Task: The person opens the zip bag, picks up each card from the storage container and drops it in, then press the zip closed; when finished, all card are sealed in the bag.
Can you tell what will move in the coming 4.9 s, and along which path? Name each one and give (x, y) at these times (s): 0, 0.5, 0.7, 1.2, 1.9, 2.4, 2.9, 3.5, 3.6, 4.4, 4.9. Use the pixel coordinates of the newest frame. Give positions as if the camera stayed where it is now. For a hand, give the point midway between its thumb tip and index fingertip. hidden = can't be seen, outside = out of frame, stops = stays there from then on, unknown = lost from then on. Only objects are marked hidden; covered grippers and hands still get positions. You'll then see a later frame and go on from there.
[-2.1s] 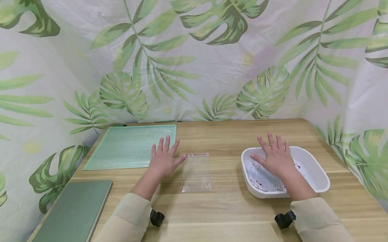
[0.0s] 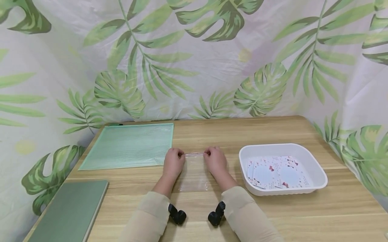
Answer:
clear zip bag: (194, 172) (189, 173) (187, 172) (198, 172) (200, 162) (199, 161) (199, 159) stops
left hand: (177, 154) (176, 150) (176, 147) (187, 149) (192, 152) (191, 153) (191, 153) (191, 151) (191, 150) (190, 152) (187, 152)
right hand: (198, 153) (196, 154) (196, 156) (198, 165) (196, 163) (194, 165) (196, 166) (196, 165) (196, 164) (199, 164) (205, 160)

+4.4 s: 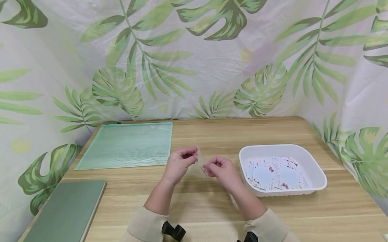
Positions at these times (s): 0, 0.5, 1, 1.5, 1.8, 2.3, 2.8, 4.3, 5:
clear zip bag: (201, 161) (201, 158) (202, 158) (203, 160) (199, 159) (200, 162) (199, 165) (197, 168) (196, 169)
white patterned card: (263, 175) (263, 175) (263, 175) (263, 175) (263, 175) (263, 175) (263, 175) (263, 174) (238, 150)
left hand: (191, 152) (187, 152) (194, 150) (198, 158) (197, 156) (200, 161) (200, 163) (196, 166) (196, 165)
right hand: (199, 164) (206, 160) (203, 161) (203, 161) (203, 160) (200, 160) (201, 161) (258, 164) (245, 146)

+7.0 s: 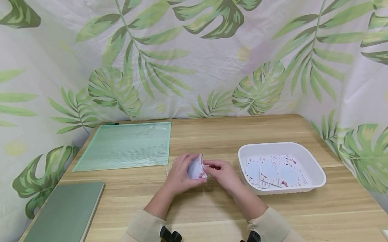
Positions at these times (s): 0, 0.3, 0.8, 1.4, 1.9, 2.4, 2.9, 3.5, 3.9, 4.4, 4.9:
white patterned card: (289, 175) (289, 175) (289, 175) (289, 177) (289, 174) (279, 162) (245, 152) (219, 162) (217, 163) (205, 165) (199, 167)
right hand: (197, 164) (212, 157) (259, 156) (269, 165) (271, 160) (272, 146) (251, 144) (225, 154) (223, 154) (211, 156) (202, 161)

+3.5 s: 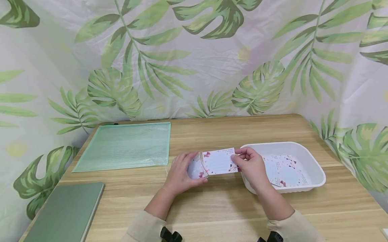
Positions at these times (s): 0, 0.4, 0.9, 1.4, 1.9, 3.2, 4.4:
white patterned card: (219, 162) (218, 163) (206, 166) (199, 168) stops
white patterned card: (288, 175) (288, 175) (288, 175) (288, 175) (288, 175) (286, 175) (265, 148)
right hand: (226, 154) (224, 154) (211, 156) (202, 161) (207, 160) (272, 166) (269, 139)

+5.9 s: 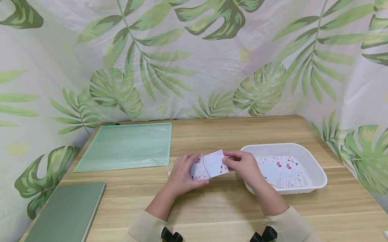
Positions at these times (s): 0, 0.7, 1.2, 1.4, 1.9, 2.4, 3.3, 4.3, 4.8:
white patterned card: (212, 165) (202, 167) (198, 170) stops
white patterned card: hidden (270, 171) (270, 171) (270, 171) (270, 171) (270, 171) (272, 170) (246, 153) (222, 160)
right hand: (216, 157) (204, 162) (198, 166) (200, 164) (242, 147) (260, 155) (261, 158) (251, 142) (229, 152)

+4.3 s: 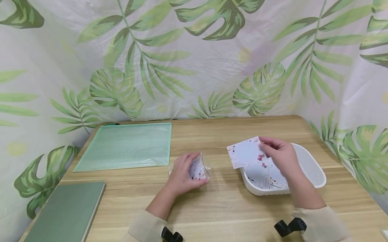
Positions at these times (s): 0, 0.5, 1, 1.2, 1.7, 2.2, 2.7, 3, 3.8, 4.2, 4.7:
white patterned card: (246, 153) (222, 160) (216, 164) (211, 165) (204, 167) (199, 169) stops
right hand: (251, 141) (229, 151) (221, 155) (215, 155) (207, 159) (199, 165) (199, 164) (223, 153) (247, 165) (249, 163) (256, 156)

